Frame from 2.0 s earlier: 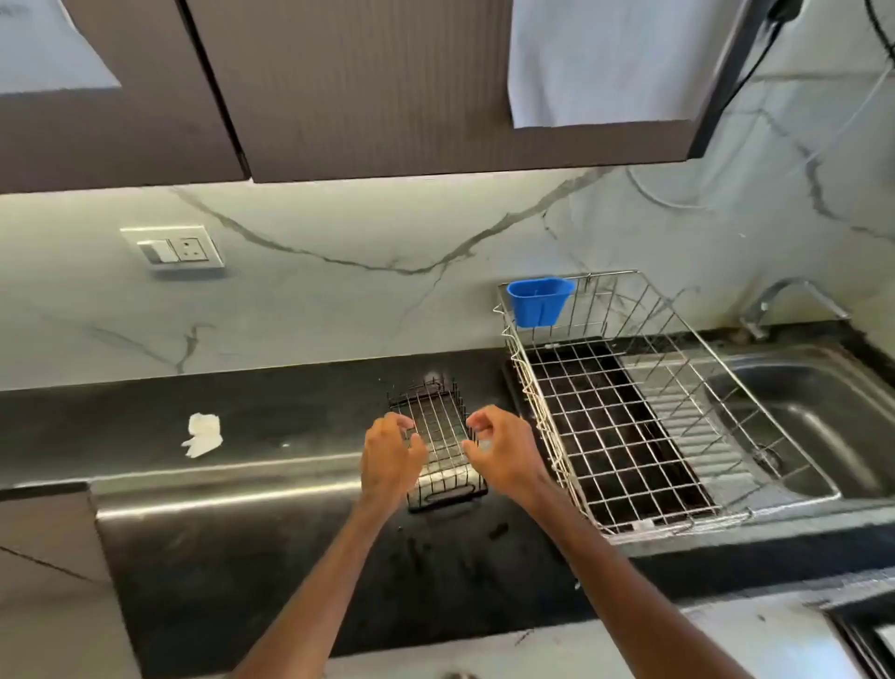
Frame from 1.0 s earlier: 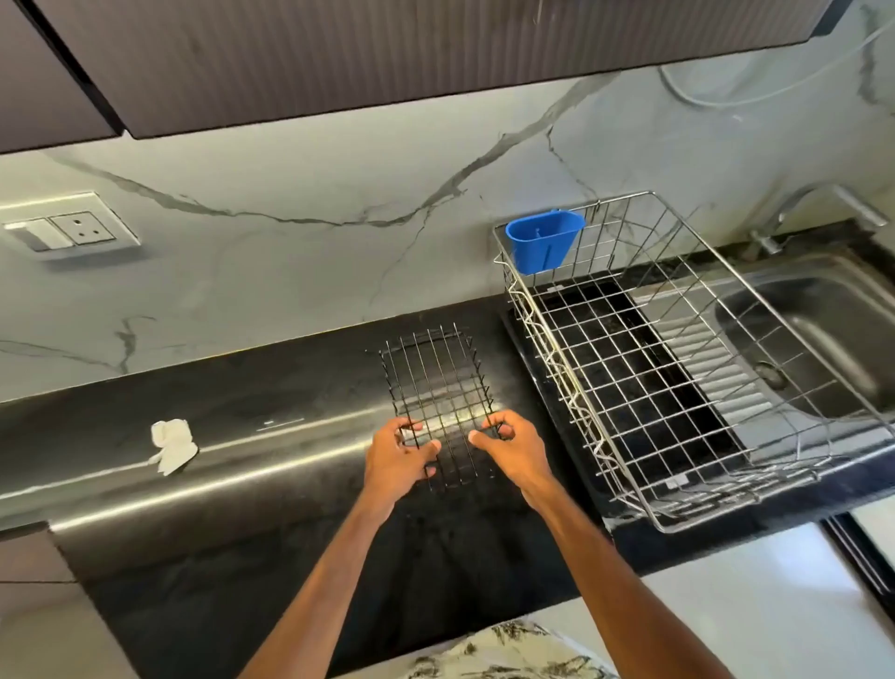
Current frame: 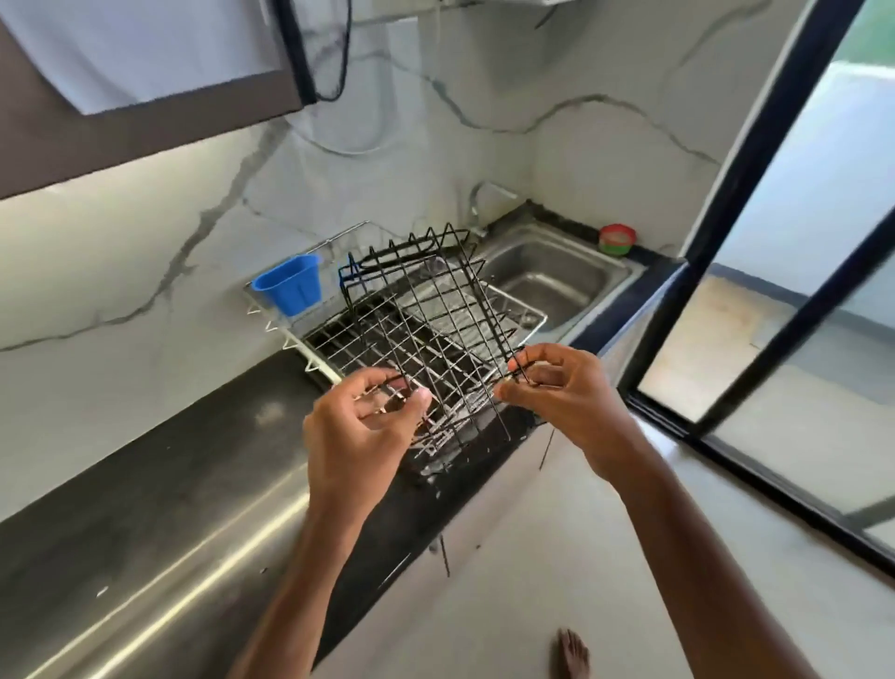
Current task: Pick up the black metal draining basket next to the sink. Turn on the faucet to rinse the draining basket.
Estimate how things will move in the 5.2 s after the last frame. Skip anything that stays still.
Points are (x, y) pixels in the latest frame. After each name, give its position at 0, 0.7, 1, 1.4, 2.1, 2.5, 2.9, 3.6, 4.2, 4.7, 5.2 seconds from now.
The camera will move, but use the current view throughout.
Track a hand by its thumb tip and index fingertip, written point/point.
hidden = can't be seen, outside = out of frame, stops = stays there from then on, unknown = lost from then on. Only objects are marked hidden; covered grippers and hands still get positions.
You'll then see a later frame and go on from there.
black wire draining basket: (434, 343) (656, 241) (624, 213) (596, 198) (578, 224) (563, 233) (541, 242) (535, 244) (534, 244) (526, 243) (520, 236)
left hand: (425, 392)/(405, 377) (644, 280)/(624, 273) (617, 243)/(594, 239) (585, 221)/(567, 223) (568, 234)/(552, 232) (515, 237)/(512, 239) (486, 232)/(492, 213) (493, 239)/(498, 248) (494, 234)/(513, 239) (493, 233)/(509, 241) (500, 222)/(511, 237)
right hand: (491, 389)/(506, 364) (688, 268)/(691, 259) (647, 233)/(653, 220) (625, 193)/(623, 195) (576, 210)/(577, 228) (565, 217)/(567, 241) (546, 233)/(553, 248) (546, 235)/(544, 243) (509, 214)/(509, 209) (512, 228)/(511, 212) (528, 225)/(520, 213)

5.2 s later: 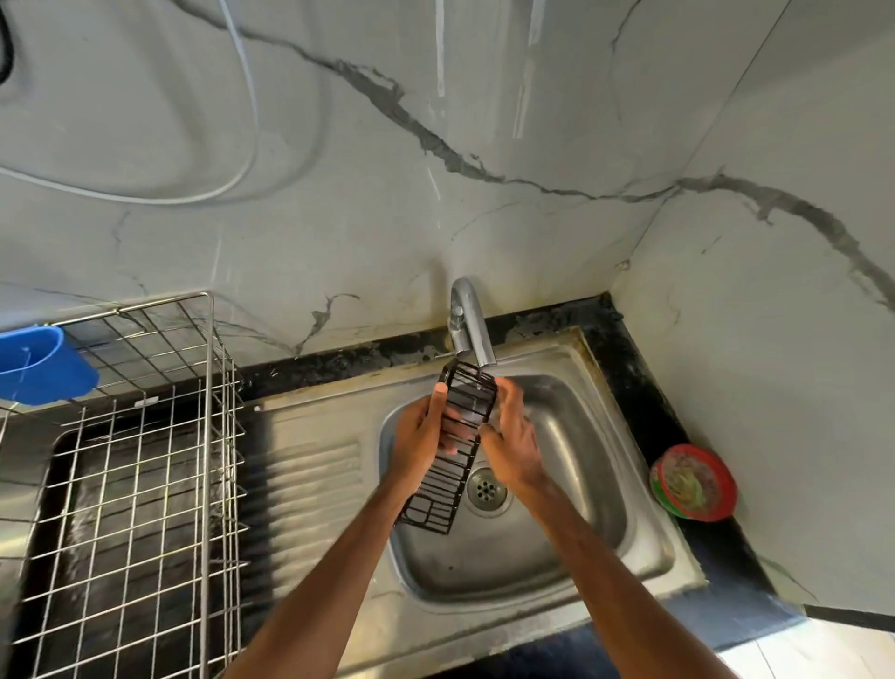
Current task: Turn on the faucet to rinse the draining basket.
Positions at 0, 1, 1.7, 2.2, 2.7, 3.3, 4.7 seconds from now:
black wire draining basket: (450, 445) (445, 472) (456, 464) (453, 465) (452, 462) (452, 457) (462, 465)
left hand: (441, 390)/(458, 416) (428, 399)/(442, 427) (426, 397)/(439, 426) (411, 393)/(429, 424) (397, 393)/(414, 424) (390, 394)/(403, 424) (395, 405)/(414, 428)
right hand: (490, 421)/(494, 385) (450, 405)/(447, 386) (473, 388)/(462, 383) (459, 409)/(451, 376) (457, 387)/(452, 372) (480, 384)/(472, 371) (491, 384)/(482, 374)

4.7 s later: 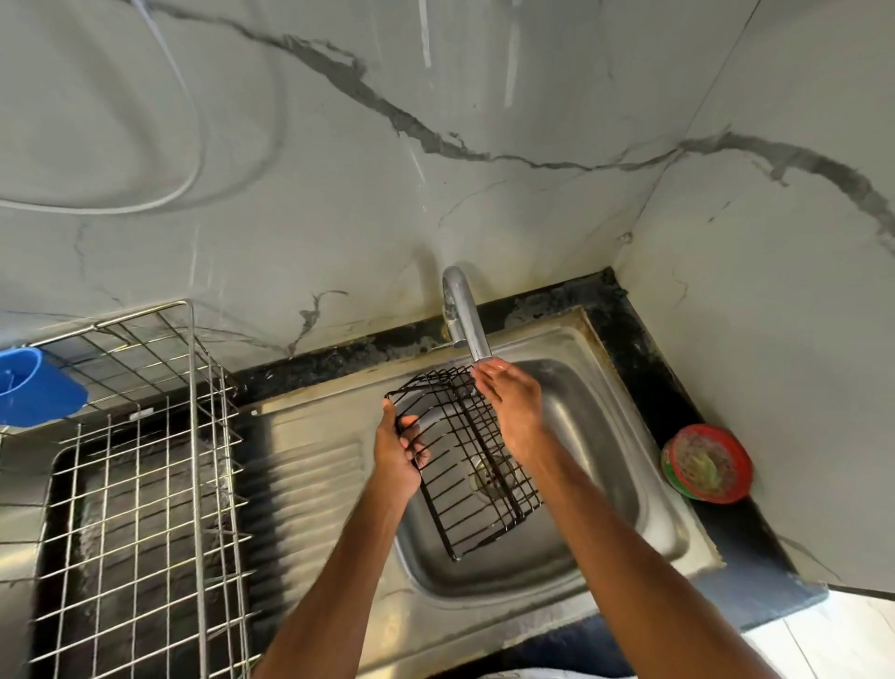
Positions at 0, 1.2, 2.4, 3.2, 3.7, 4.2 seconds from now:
black wire draining basket: (464, 459) (477, 456) (459, 454) (465, 447) (474, 436) (462, 435)
left hand: (392, 402)/(412, 425) (411, 394)/(431, 417) (387, 400)/(413, 419) (385, 396)/(413, 422) (423, 377)/(421, 405) (418, 386)/(422, 428)
right hand: (490, 375)/(480, 365) (477, 378)/(461, 357) (442, 382)/(457, 352) (485, 362)/(473, 381) (462, 369)/(465, 370) (444, 421)/(450, 374)

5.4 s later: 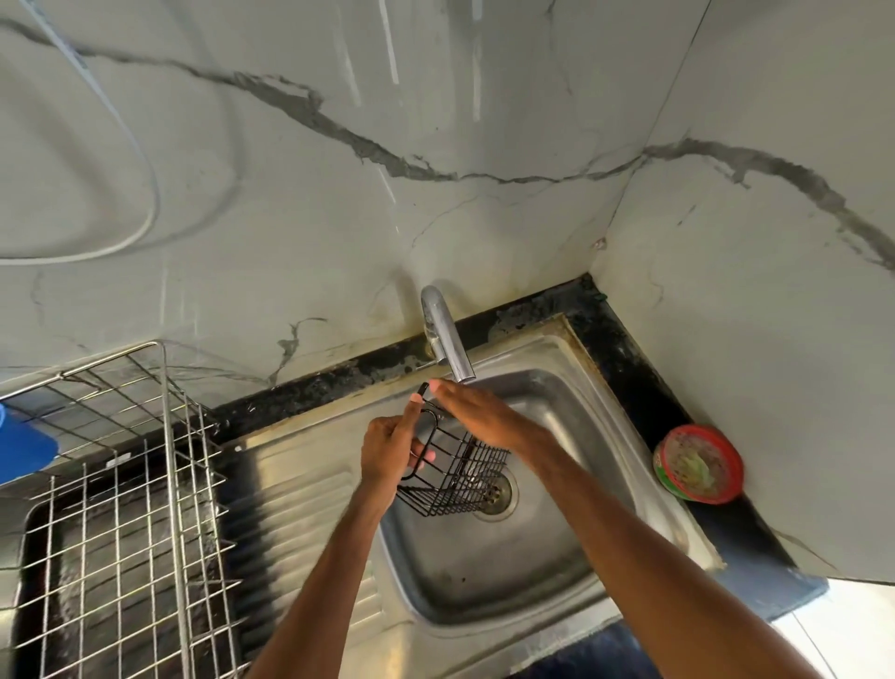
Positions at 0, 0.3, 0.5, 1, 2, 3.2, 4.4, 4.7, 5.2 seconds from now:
black wire draining basket: (450, 459) (443, 456) (442, 455) (439, 459) (426, 468) (432, 479) (436, 492) (438, 488) (460, 479)
left hand: (416, 397)/(419, 444) (401, 415)/(406, 457) (387, 420)/(400, 462) (378, 427)/(381, 475) (348, 451)/(363, 488) (433, 404)/(446, 437) (403, 423)/(427, 443) (396, 423)/(417, 441) (385, 431)/(414, 443)
right hand: (431, 387)/(427, 380) (461, 394)/(456, 395) (441, 414)/(431, 394) (432, 417)/(421, 390) (463, 394)/(464, 388) (455, 441)/(456, 384) (411, 409)/(407, 397) (437, 380)/(420, 398) (484, 426)/(482, 440)

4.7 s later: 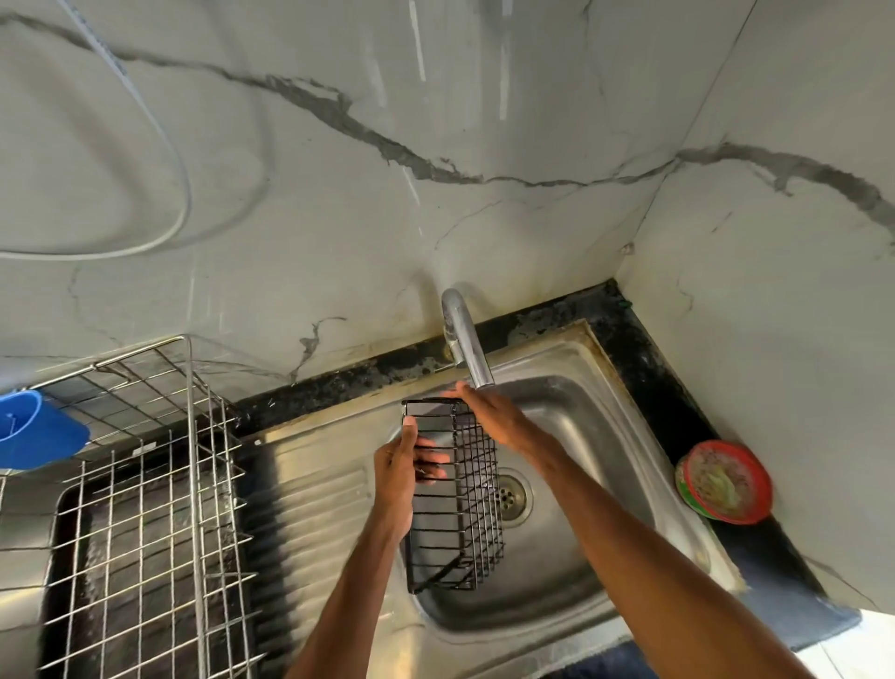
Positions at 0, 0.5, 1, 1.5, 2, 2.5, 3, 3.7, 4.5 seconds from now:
black wire draining basket: (453, 493) (475, 485) (490, 474) (487, 489) (461, 487) (462, 459) (481, 477) (458, 454) (444, 443)
left hand: (413, 426)/(433, 445) (401, 433)/(430, 446) (414, 421)/(434, 443) (418, 417)/(439, 436) (393, 427)/(418, 450) (393, 408)/(417, 431) (418, 410)/(443, 431) (386, 415)/(415, 428) (378, 421)/(419, 422)
right hand: (455, 384)/(437, 401) (501, 432)/(499, 446) (422, 413)/(426, 386) (450, 377)/(458, 404) (428, 440)/(438, 397) (460, 487)/(476, 431) (455, 388)/(450, 410) (488, 413)/(485, 416) (509, 454)/(505, 420)

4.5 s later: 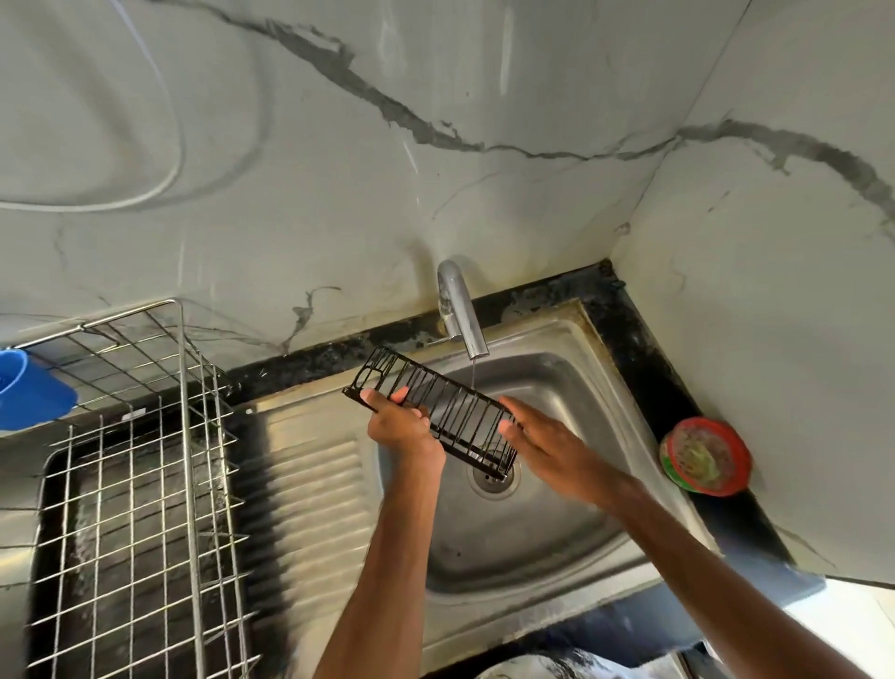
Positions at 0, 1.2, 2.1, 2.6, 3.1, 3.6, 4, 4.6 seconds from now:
black wire draining basket: (436, 413) (417, 399) (437, 413) (429, 428) (463, 491) (509, 458) (515, 426) (508, 421)
left hand: (371, 390)/(412, 392) (350, 380)/(387, 381) (366, 381)/(400, 388) (365, 374)/(404, 390) (492, 452)/(498, 469) (489, 431)/(472, 425) (465, 425)/(482, 429) (451, 406)/(466, 411)
right hand: (501, 424)/(497, 392) (492, 366)/(477, 383) (473, 371)/(474, 386) (500, 457)/(488, 431) (458, 438)/(492, 425) (558, 405)/(569, 414) (561, 354)/(579, 371) (486, 362)/(478, 368)

